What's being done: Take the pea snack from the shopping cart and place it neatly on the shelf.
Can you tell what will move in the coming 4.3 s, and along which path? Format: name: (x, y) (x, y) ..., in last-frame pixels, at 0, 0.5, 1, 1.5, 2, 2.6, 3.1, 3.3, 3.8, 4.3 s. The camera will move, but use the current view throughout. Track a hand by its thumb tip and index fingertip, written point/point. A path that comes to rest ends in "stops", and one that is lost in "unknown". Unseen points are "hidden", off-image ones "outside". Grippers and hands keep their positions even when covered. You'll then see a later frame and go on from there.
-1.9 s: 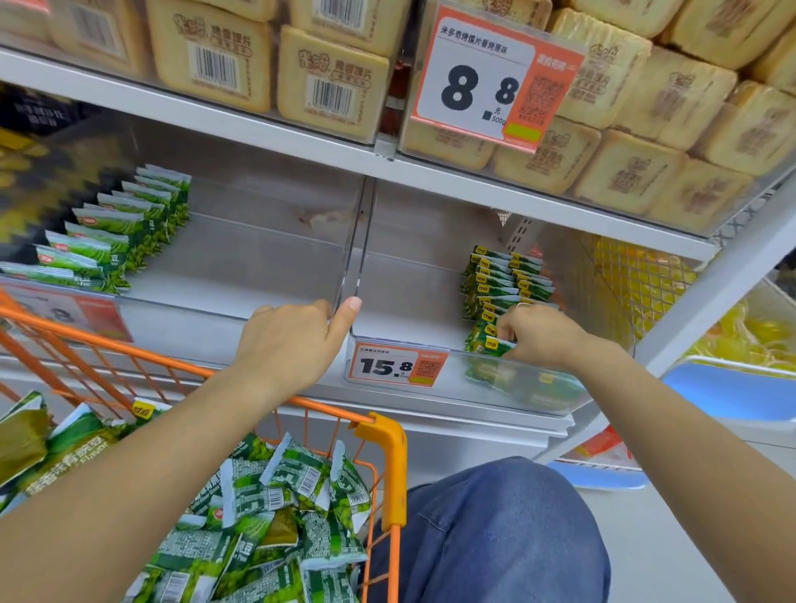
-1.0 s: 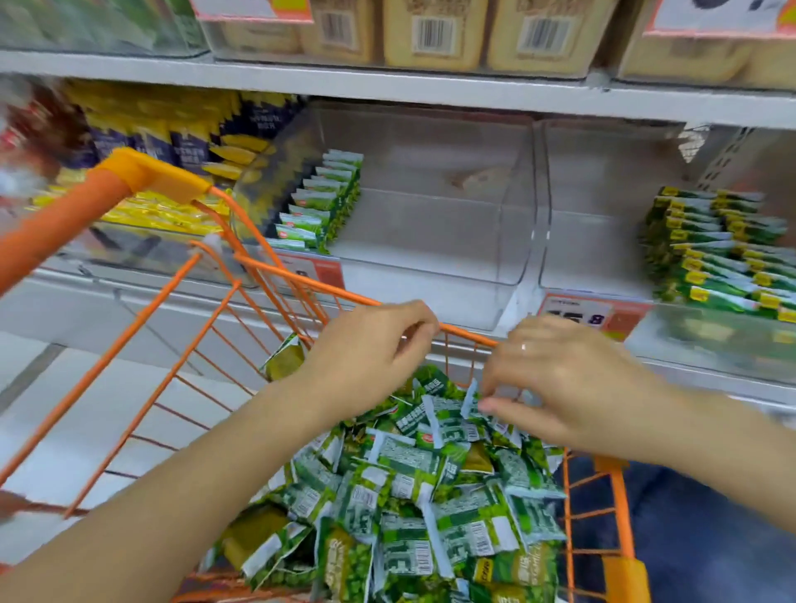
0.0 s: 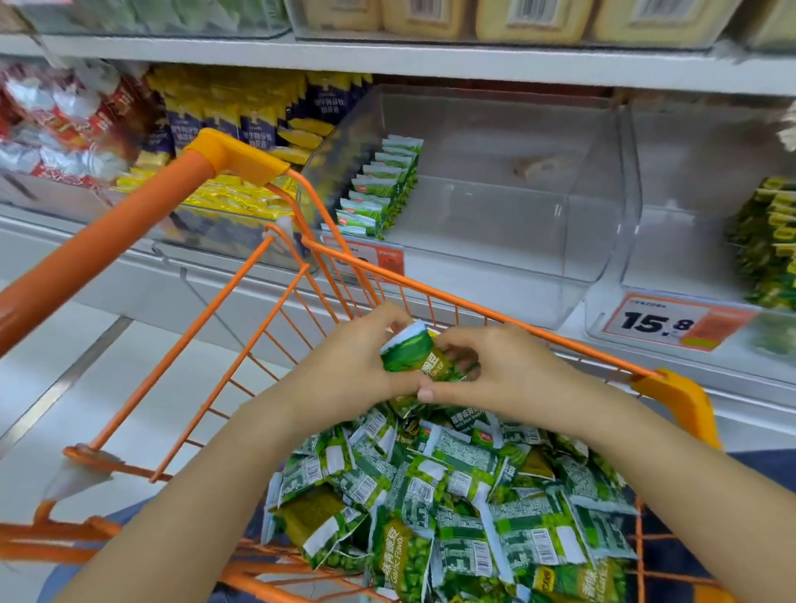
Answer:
green pea packet with yellow logo: (419, 357) (748, 252) outside outside outside outside outside outside outside hidden
green pea packet with yellow logo: (350, 350) (350, 350) (350, 350) (350, 350) (357, 349) (364, 348) (574, 306) (638, 309) outside outside
left hand: (436, 375)/(419, 337) (646, 272)/(614, 198) (615, 265)/(574, 240) (603, 268)/(583, 235) (377, 335)/(387, 324) (372, 358)/(372, 350) (551, 288)/(567, 281) (613, 271)/(609, 292) (690, 261)/(643, 228) (655, 277)/(620, 266)
right hand: (410, 393)/(411, 354) (734, 265)/(786, 263) outside outside (492, 343)/(479, 287) (497, 342)/(488, 293) (562, 336)/(564, 277) (605, 327)/(613, 315) outside outside

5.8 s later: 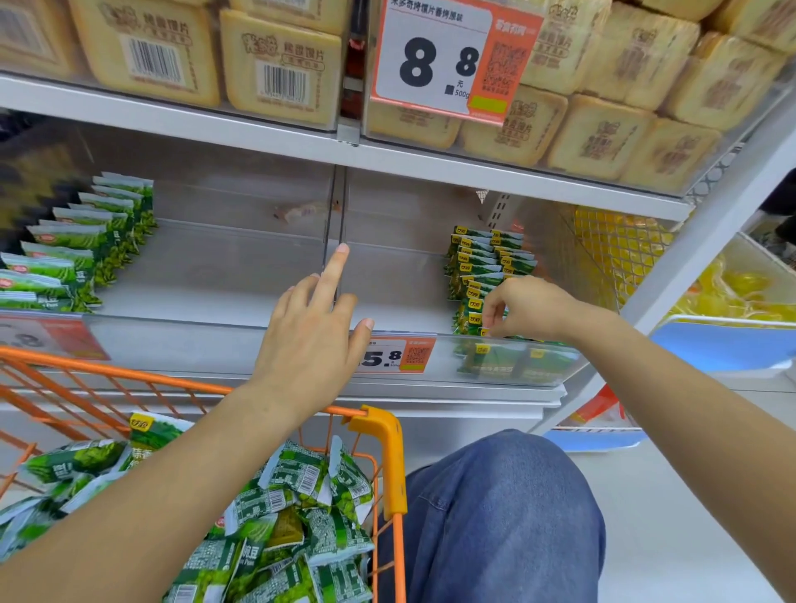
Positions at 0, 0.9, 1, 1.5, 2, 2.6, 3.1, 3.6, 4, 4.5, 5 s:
green pea packet with red logo: hidden hidden hidden hidden hidden (247, 541) (116, 389) (195, 246) (178, 219) (187, 205) (141, 199)
left hand: (365, 318)/(344, 308) (364, 317)/(345, 318) (363, 319)/(346, 320) (365, 317)/(348, 322) (250, 358)/(274, 361) (142, 473)/(164, 470) (80, 379)/(75, 375) outside outside outside/(6, 297) outside
right hand: (486, 328)/(486, 328) (440, 312)/(436, 288) (444, 304)/(441, 271) (445, 270)/(444, 248) (301, 441)/(302, 432) (231, 559)/(216, 522) outside/(52, 437) (154, 239)/(163, 238) (152, 217)/(167, 220) (166, 199)/(188, 208) (130, 204)/(134, 184)

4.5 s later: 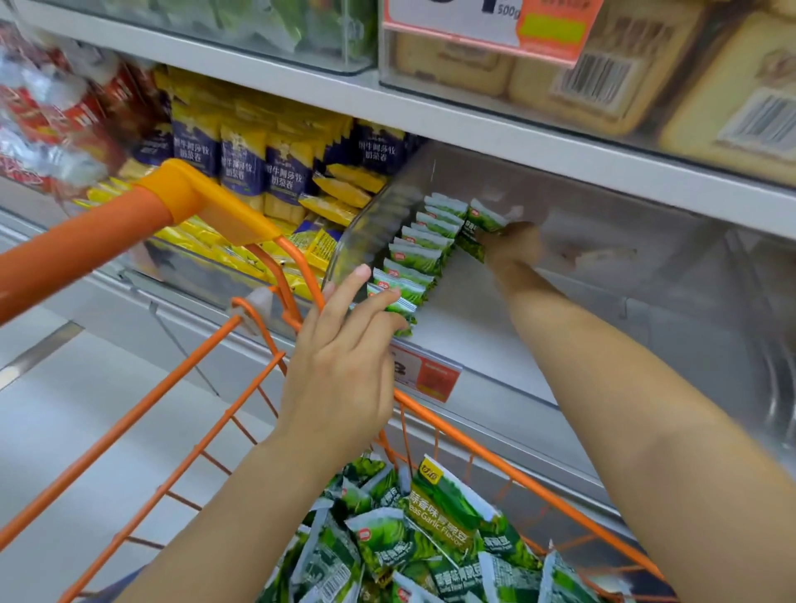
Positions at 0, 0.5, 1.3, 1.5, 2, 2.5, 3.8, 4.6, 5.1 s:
green pea packet with red logo: (382, 541) (382, 541) (431, 573) (483, 579) (522, 547) (518, 306) (486, 237) stops
green pea packet with red logo: hidden hidden hidden hidden hidden hidden hidden (383, 572) (503, 435)
left hand: (377, 335)/(395, 324) (377, 348)/(381, 333) (418, 535)/(402, 547) (453, 538)/(443, 556) (504, 485)/(504, 515) (457, 305)/(434, 270) (421, 344)/(426, 315) (372, 507)/(353, 529) (442, 332)/(434, 353)
right hand: (478, 227)/(491, 238) (496, 244)/(497, 222) (483, 552)/(461, 456) outside/(443, 498) (509, 567)/(493, 539) (519, 323)/(522, 312) (490, 264)/(477, 260) outside/(368, 521) (474, 441)/(459, 419)

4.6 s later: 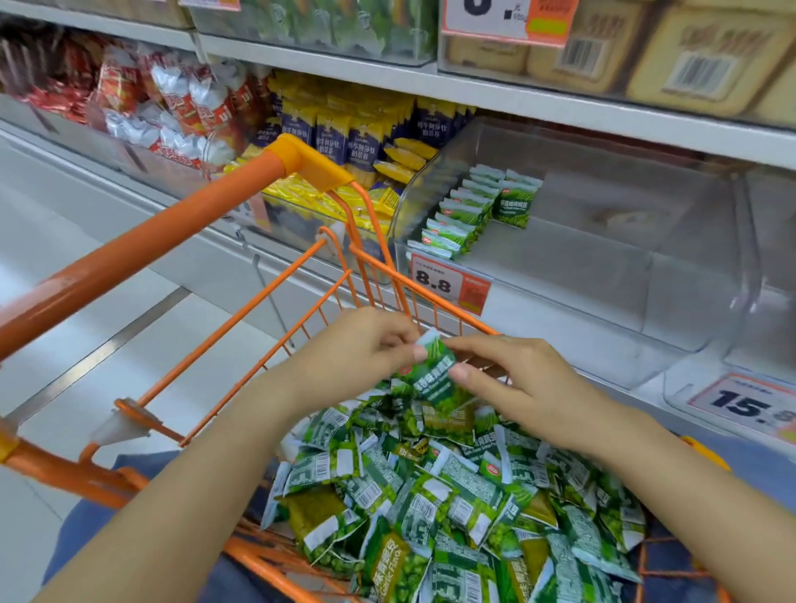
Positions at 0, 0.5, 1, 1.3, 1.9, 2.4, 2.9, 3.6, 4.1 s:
green pea packet with red logo: (434, 372) (510, 290) (528, 228) (511, 213) (509, 214) (512, 206) stops
green pea packet with red logo: hidden hidden hidden hidden hidden hidden (409, 389) (500, 346) (529, 283)
left hand: (427, 348)/(414, 364) (475, 228)/(471, 252) (481, 252)/(469, 251) (476, 255)/(467, 246) (476, 255)/(470, 243) (412, 368)/(418, 365) (419, 367)/(417, 372) (505, 329)/(478, 322) (500, 234)/(502, 251)
right hand: (449, 369)/(425, 354) (493, 290)/(486, 288) (521, 227)/(529, 226) (510, 218)/(517, 223) (519, 195)/(524, 184) (495, 343)/(482, 342) (489, 360)/(473, 359) (481, 368)/(482, 357) (520, 294)/(524, 279)

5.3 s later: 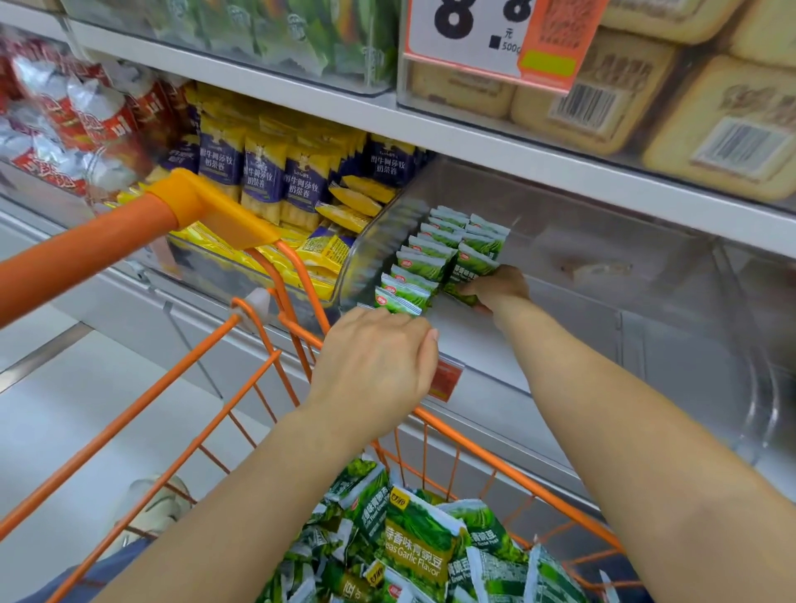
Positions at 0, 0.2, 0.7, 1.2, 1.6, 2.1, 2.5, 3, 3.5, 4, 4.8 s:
green pea packet with red logo: hidden hidden hidden hidden (365, 505) (365, 505) (364, 534) (470, 489) (503, 292) (467, 280) (470, 308)
left hand: (428, 323)/(413, 353) (426, 321)/(410, 354) (426, 321)/(408, 355) (426, 323)/(407, 356) (432, 330)/(427, 298) (325, 522)/(291, 513) (390, 500)/(327, 512) (493, 404)/(469, 431) (455, 354)/(427, 333) (445, 348)/(421, 343) (447, 359)/(434, 313)
right hand: (454, 286)/(476, 287) (456, 283)/(487, 283) (458, 270)/(498, 260) (470, 266)/(495, 265) (506, 267)/(504, 250) (448, 481)/(431, 469) (452, 492)/(432, 473) (453, 520)/(513, 515) (486, 291)/(495, 292) (468, 275)/(495, 269) (480, 320)/(491, 290)

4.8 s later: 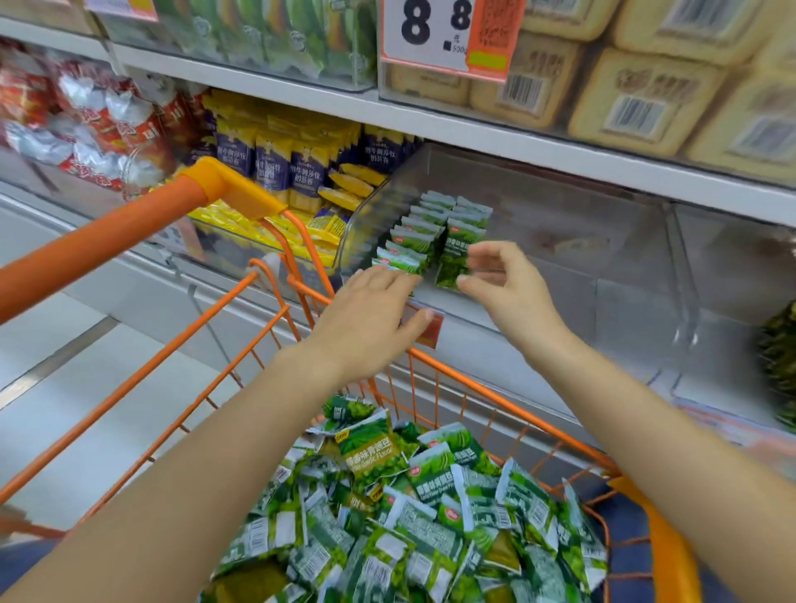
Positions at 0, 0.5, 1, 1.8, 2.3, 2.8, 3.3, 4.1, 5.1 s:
green and gold garlic pea packet: (369, 448) (377, 444) (429, 407) outside (783, 301) (761, 311) hidden hidden outside
green pea packet with red logo: hidden hidden hidden hidden hidden hidden hidden (419, 534) (454, 311)
left hand: (430, 307)/(420, 274) (372, 455)/(357, 422) (451, 423)/(437, 405) (724, 360)/(703, 302) (679, 351)/(701, 305) (682, 354)/(697, 307) (703, 349)/(713, 295) (385, 576)/(403, 534) (442, 315)/(430, 304)
right hand: (458, 275)/(466, 250) (441, 387)/(423, 383) (438, 398)/(430, 375) outside (785, 298)/(787, 291) (793, 298)/(779, 288) (727, 292)/(709, 294) (418, 549)/(396, 491) (451, 291)/(429, 296)

